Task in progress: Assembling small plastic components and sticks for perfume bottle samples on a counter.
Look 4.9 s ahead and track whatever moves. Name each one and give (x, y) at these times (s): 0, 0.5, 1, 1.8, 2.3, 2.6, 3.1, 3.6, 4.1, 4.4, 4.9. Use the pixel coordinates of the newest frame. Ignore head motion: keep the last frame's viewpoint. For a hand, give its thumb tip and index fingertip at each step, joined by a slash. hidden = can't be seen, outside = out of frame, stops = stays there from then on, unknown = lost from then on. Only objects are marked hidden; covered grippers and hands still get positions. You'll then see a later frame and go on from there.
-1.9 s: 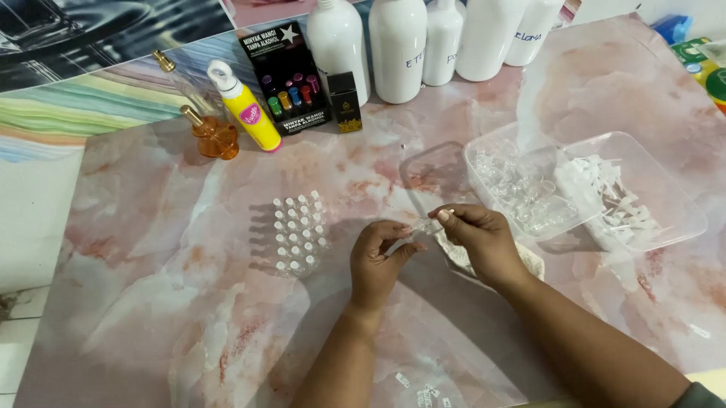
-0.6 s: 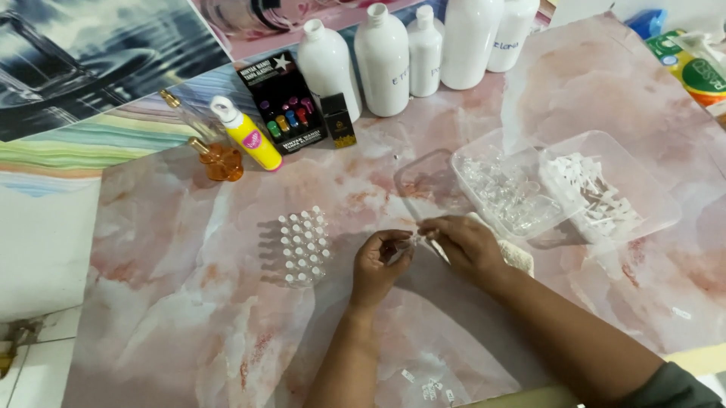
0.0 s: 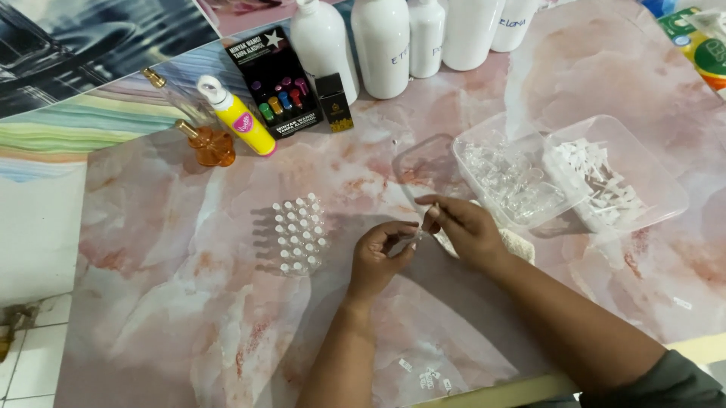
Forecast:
small clear sample vial: (413, 237) (393, 215) (407, 227) (396, 219) (397, 233) (403, 234) (406, 227) (406, 229) (395, 234) (398, 232) (404, 229)
white cotton swab: (424, 223) (411, 216) (422, 220) (419, 219) (413, 223) (414, 229) (419, 222) (416, 224) (405, 234) (405, 231) (417, 222)
left hand: (418, 246)/(415, 230) (393, 226)/(386, 211) (414, 237)/(407, 215) (401, 228)/(393, 211) (413, 242)/(402, 221) (410, 242)/(404, 221) (419, 237)/(408, 215) (400, 229)/(410, 245) (382, 223)/(394, 256) (380, 223)/(397, 255) (412, 232)/(406, 228)
right hand: (433, 211)/(423, 203) (426, 212)/(415, 204) (426, 218)/(418, 203) (425, 228)/(419, 218) (432, 203)/(425, 223) (430, 215)/(434, 227) (429, 219)/(427, 213) (411, 215)/(409, 216) (413, 222)/(411, 219) (415, 226)/(417, 219) (426, 204)/(422, 214)

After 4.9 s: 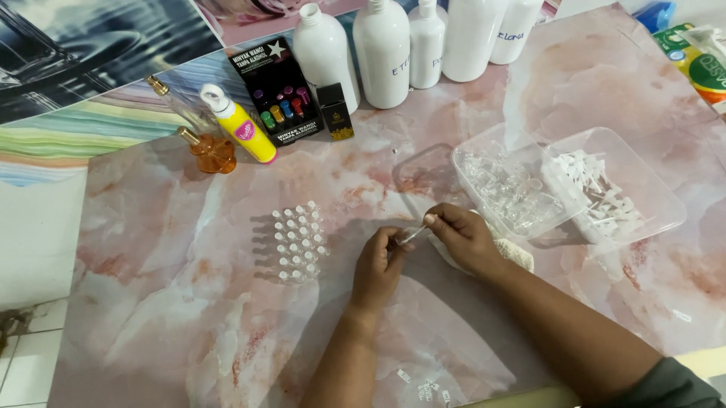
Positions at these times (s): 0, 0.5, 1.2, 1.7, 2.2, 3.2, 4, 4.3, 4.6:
left hand: (413, 242)/(406, 238) (390, 234)/(406, 258) (382, 231)/(403, 258) (391, 232)/(409, 247) (417, 243)/(415, 222) (407, 243)/(400, 227) (415, 247)/(408, 229) stops
right hand: (426, 214)/(422, 223) (420, 217)/(417, 220) (424, 230)/(424, 224) (425, 224)/(425, 220) (424, 210)/(421, 220) (438, 209)/(435, 208) (426, 218)/(427, 213) (425, 226)/(424, 223) (432, 208)/(427, 222)

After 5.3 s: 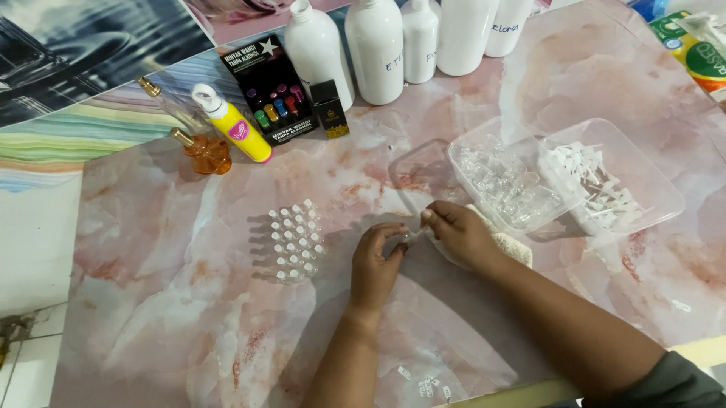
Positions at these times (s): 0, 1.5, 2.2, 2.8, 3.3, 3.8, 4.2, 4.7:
small clear sample vial: (408, 236) (369, 220) (383, 228) (403, 238) hidden hidden hidden hidden
white cotton swab: (422, 230) (411, 218) (374, 225) stops
cream wiping cloth: (505, 247) (505, 247) (506, 247) (444, 266) (431, 260) (396, 256) (397, 263) (406, 252)
left hand: (408, 243)/(405, 229) (376, 225)/(359, 209) (401, 234)/(389, 218) (416, 248)/(404, 224) (426, 253)/(407, 223) (392, 238)/(405, 247) (378, 247)/(398, 263) (410, 241)/(405, 221)
right hand: (425, 212)/(423, 225) (424, 222)/(420, 212) (443, 250)/(452, 244) (419, 242)/(418, 233) (423, 236)/(417, 228) (408, 241)/(407, 222) (407, 253)/(405, 242) (416, 230)/(416, 223)

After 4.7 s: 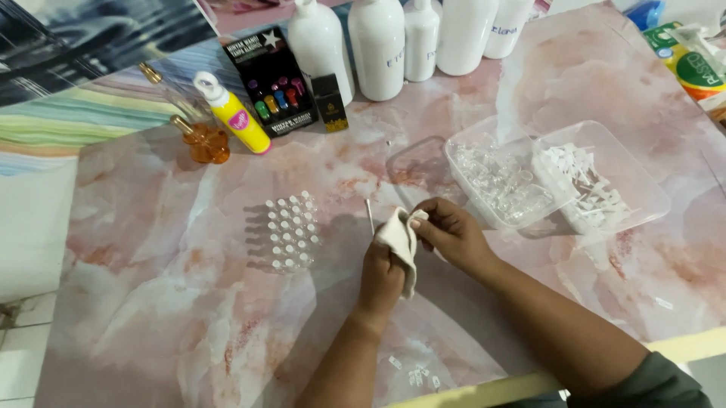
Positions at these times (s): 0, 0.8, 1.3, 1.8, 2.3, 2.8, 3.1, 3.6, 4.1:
cream wiping cloth: (400, 243) (412, 259) (411, 282) (417, 272) (412, 265) (413, 267) (418, 271) (413, 261) (474, 284)
left hand: (404, 233)/(400, 213) (405, 240)/(394, 217) (386, 240)/(395, 226) (421, 252)/(403, 221) (402, 240)/(400, 224) (410, 244)/(401, 223) (404, 241)/(402, 227) (402, 234)/(403, 229) (414, 246)/(409, 233)
right hand: (411, 222)/(411, 216) (412, 223)/(418, 220) (407, 248)/(407, 238) (413, 236)/(409, 221) (405, 235)/(404, 219) (411, 240)/(403, 224) (408, 230)/(408, 220) (407, 235)/(405, 221) (429, 264)/(429, 261)

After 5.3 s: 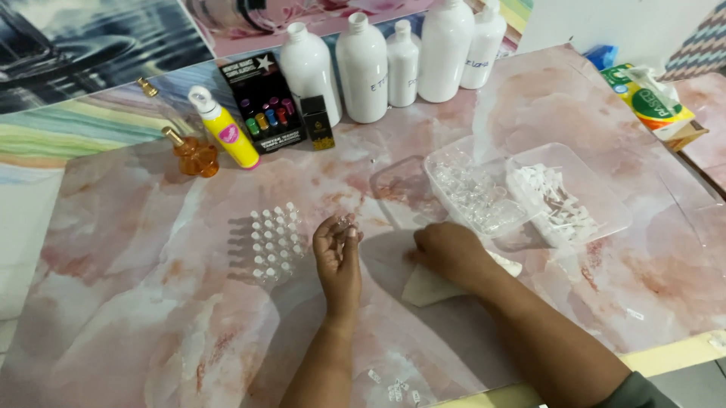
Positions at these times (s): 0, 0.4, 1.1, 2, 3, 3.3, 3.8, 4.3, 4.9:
small clear sample vial: (345, 223) (336, 226) (374, 231) hidden (381, 244) (381, 244) hidden hidden (391, 244)
white vial cap with stick: hidden hidden hidden hidden hidden hidden (542, 206) (409, 215) (398, 229)
left hand: (351, 233)/(333, 218) (342, 230)/(327, 216) (387, 240)/(370, 223) (390, 254)/(373, 219) (596, 165)/(569, 181) (602, 161)/(563, 180) (542, 227)/(526, 193) (394, 254)/(391, 232) (409, 251)/(398, 242)
right hand: (412, 256)/(428, 256) (378, 252)/(368, 236) (404, 249)/(405, 241) (397, 247)/(397, 242) (565, 201)/(556, 193) (575, 198)/(568, 196) (550, 204)/(554, 196) (408, 214)/(407, 202) (399, 228)/(399, 217)

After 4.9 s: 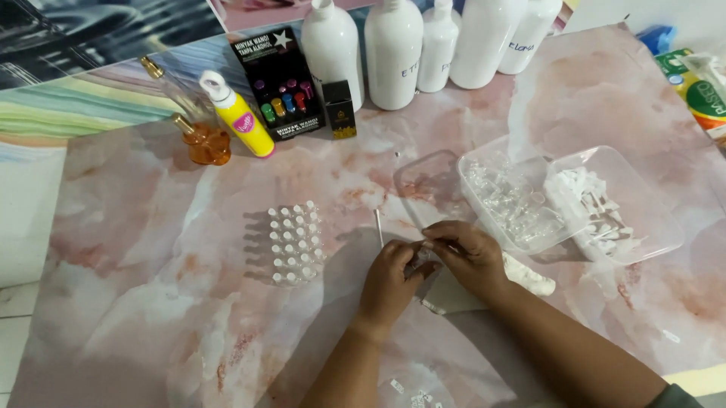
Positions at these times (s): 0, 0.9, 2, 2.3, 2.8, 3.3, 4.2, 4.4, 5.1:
small clear sample vial: (419, 256) (419, 251) (423, 247) (428, 248) (425, 252) (425, 251) (416, 245) (414, 246) (329, 268)
white vial cap with stick: (428, 243) (432, 247) (421, 235) (427, 235) (425, 239) (425, 239) (418, 239) (415, 240) (329, 263)
left hand: (438, 264)/(425, 253) (427, 259)/(416, 241) (423, 249)/(416, 239) (414, 250)/(411, 220) (429, 261)/(404, 222) (418, 253)/(405, 218) (422, 254)/(404, 227) (437, 283)/(390, 239) (370, 295)/(322, 280)
right hand: (429, 241)/(430, 231) (435, 247)/(434, 240) (418, 259)/(417, 225) (421, 259)/(430, 222) (419, 259)/(428, 229) (418, 264)/(429, 230) (420, 253)/(422, 236) (415, 251)/(418, 233) (333, 283)/(332, 268)

